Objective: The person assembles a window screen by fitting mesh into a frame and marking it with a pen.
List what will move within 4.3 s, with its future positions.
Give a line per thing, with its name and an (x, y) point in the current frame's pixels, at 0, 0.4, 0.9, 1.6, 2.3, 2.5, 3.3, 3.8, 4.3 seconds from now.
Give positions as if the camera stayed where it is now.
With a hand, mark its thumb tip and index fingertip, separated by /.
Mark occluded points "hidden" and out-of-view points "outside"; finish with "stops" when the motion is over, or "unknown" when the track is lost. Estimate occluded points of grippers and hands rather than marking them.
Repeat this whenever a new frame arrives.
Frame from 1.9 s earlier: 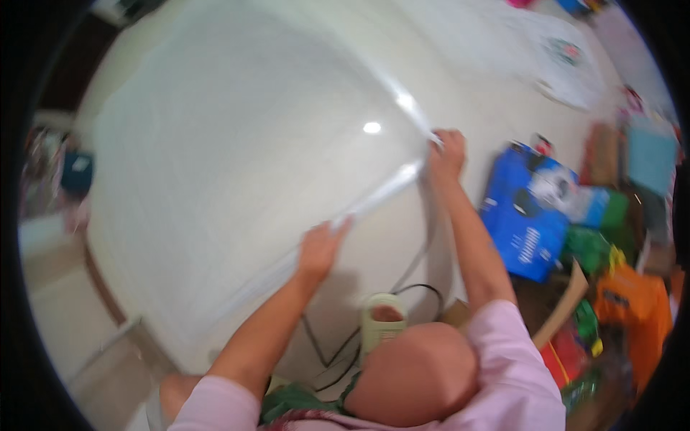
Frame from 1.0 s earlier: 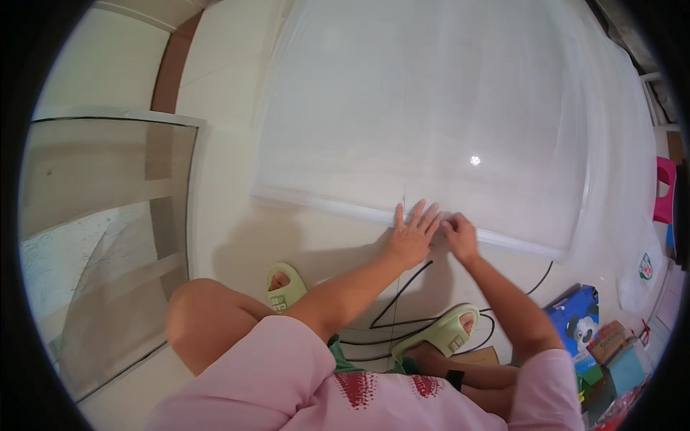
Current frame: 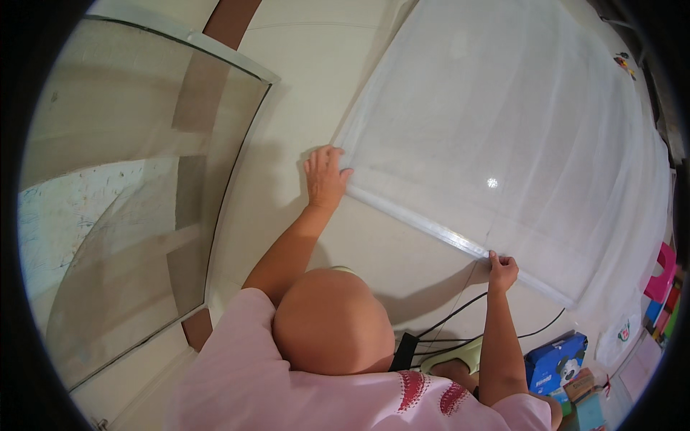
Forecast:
white translucent mesh sheet: (517, 129) (523, 122) (555, 130) (547, 132) (562, 160) (557, 157) (572, 165) (568, 152) (568, 129)
left hand: (347, 168)/(343, 157) (334, 163)/(323, 158) (373, 132)/(359, 121) (327, 129)/(314, 122) (334, 120)/(331, 120) (331, 116)/(324, 107) (334, 116)/(348, 105) (332, 127)/(330, 120) (388, 77)/(385, 72)
right hand: (493, 251)/(499, 263) (497, 255)/(500, 265) (506, 260)/(504, 267) (512, 243)/(511, 248) (530, 264)/(535, 266) (536, 256)/(535, 252) (521, 252)/(520, 252) (542, 262)/(544, 253) (556, 256)/(551, 244)

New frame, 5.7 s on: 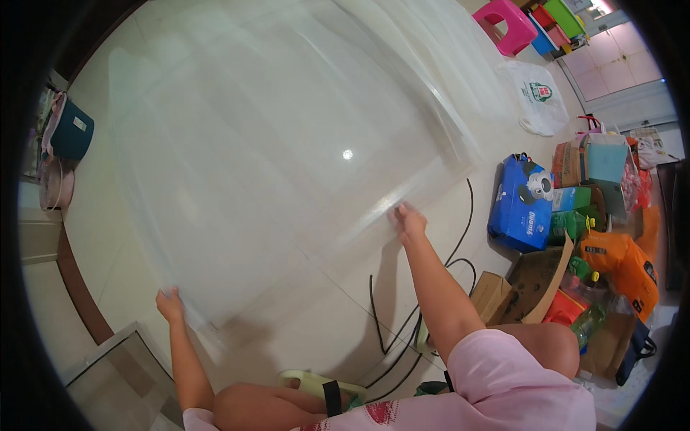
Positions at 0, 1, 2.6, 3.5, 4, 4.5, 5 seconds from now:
white translucent mesh sheet: (302, 119) (263, 176) (306, 143) (265, 180) (262, 188) (264, 193) (272, 192)
left hand: (175, 289)/(170, 288) (215, 347)/(210, 337) (234, 326)/(232, 326) (242, 351)/(242, 351) (241, 361)/(233, 359) (232, 359)/(235, 362) (243, 367)/(244, 368)
right hand: (403, 208)/(402, 203) (320, 197)/(319, 203) (383, 229)/(382, 231) (383, 233)/(386, 237) (385, 232)/(391, 240) (380, 236)/(381, 238) (401, 233)/(402, 237)

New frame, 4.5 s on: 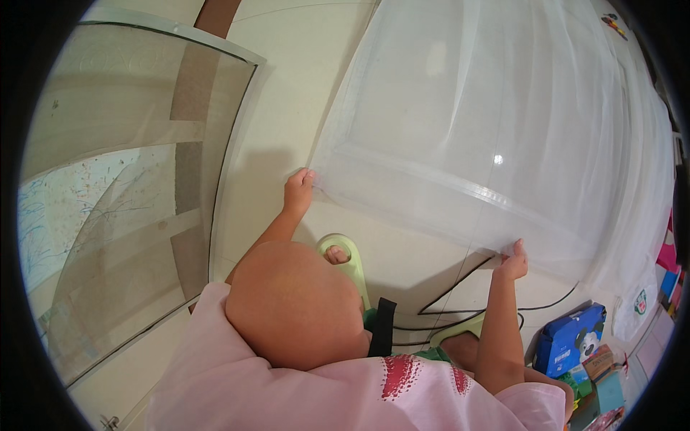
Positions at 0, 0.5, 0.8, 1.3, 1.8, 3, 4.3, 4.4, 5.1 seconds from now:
white translucent mesh sheet: (512, 119) (514, 125) (514, 132) (512, 135) (535, 140) (614, 176) (616, 209) stops
left hand: (314, 173)/(311, 179) (311, 189)/(310, 191) (313, 197)/(310, 197) (309, 201)/(306, 203) (290, 192)/(284, 196) (522, 263)/(550, 247) (534, 270)/(545, 270) (534, 269)/(544, 270) (532, 270)/(537, 273)
right hand: (520, 239)/(517, 241) (526, 255)/(523, 258) (524, 255)/(523, 256) (519, 256)/(518, 255) (514, 249)/(511, 254) (605, 241)/(604, 245) (598, 283)/(596, 282) (597, 283)/(595, 282) (590, 291)/(585, 290)

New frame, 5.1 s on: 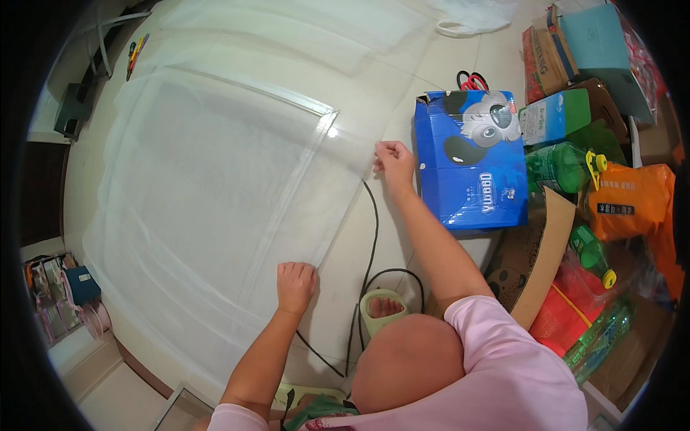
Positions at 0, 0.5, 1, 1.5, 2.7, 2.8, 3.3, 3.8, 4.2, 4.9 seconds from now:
white translucent mesh sheet: (226, 151) (229, 146) (227, 143) (228, 147) (228, 178) (226, 182) (222, 192) (220, 192) (224, 192) (218, 229)
left hand: (311, 272)/(312, 270) (312, 274)/(313, 270) (307, 280)/(309, 264) (303, 282)/(304, 277) (317, 295)/(314, 260) (317, 294)/(317, 259) (319, 286)/(318, 257) (316, 288)/(312, 258) (321, 285)/(314, 257) (278, 329)/(280, 316)
right hand: (375, 143)/(378, 148) (366, 169)/(370, 160) (364, 154)/(369, 165) (366, 153)/(371, 160) (371, 164)/(381, 173) (374, 163)/(385, 170) (382, 157)/(392, 159) (374, 159)/(383, 163) (378, 159)/(385, 160) (317, 270)/(305, 264)

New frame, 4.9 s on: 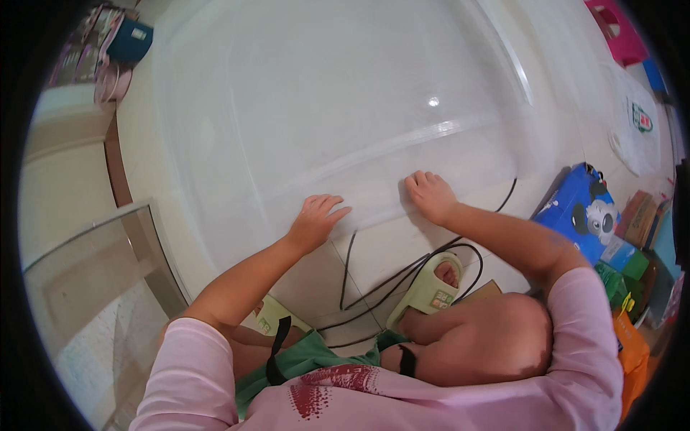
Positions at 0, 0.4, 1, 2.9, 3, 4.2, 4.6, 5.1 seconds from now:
white translucent mesh sheet: (367, 86) (340, 101) (298, 124) (255, 129) (257, 127) (259, 129) (250, 96) (238, 89)
left hand: (331, 219)/(347, 209) (330, 228)/(343, 212) (267, 258)/(266, 241) (218, 257)/(218, 257) (218, 257)/(218, 257) (213, 264)/(215, 256) (205, 236)/(189, 233) (203, 190)/(185, 191)
right hand: (417, 199)/(415, 186) (348, 204)/(349, 192) (336, 229)/(335, 215) (293, 246)/(290, 244) (293, 246)/(290, 244) (267, 252)/(263, 251) (268, 252)/(264, 250) (251, 254)/(245, 244)

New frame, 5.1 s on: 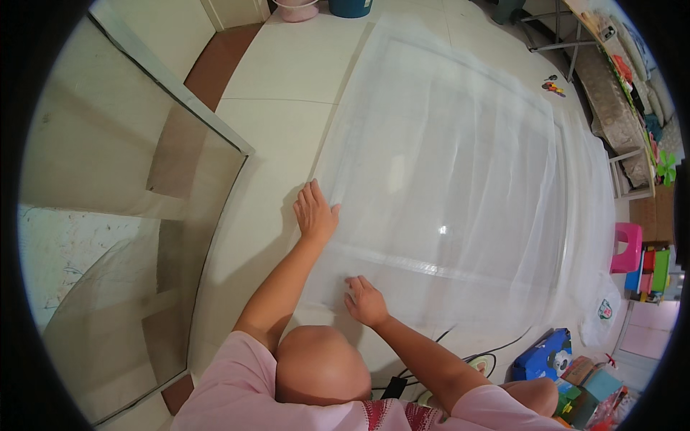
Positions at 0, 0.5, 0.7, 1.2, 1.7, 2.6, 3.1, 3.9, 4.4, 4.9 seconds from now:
white translucent mesh sheet: (469, 178) (459, 170) (455, 170) (448, 195) (439, 200) (514, 241) (519, 238) (525, 238) stops
left hand: (336, 203)/(314, 186) (301, 166)/(301, 167) (292, 171)/(289, 176) (282, 221)/(277, 220) (257, 245)/(252, 236) (449, 331)/(474, 308) (449, 326)/(473, 306) (458, 327)/(481, 312) (476, 329)/(496, 314) (480, 325)/(497, 314)
right hand: (349, 297)/(349, 285) (348, 275)/(357, 251) (343, 276)/(353, 250) (353, 279)/(354, 251) (385, 290)/(384, 265) (513, 310)/(513, 314) (521, 320)/(522, 321) (528, 321)/(522, 320) (532, 320)/(526, 319) (522, 317)/(520, 314)

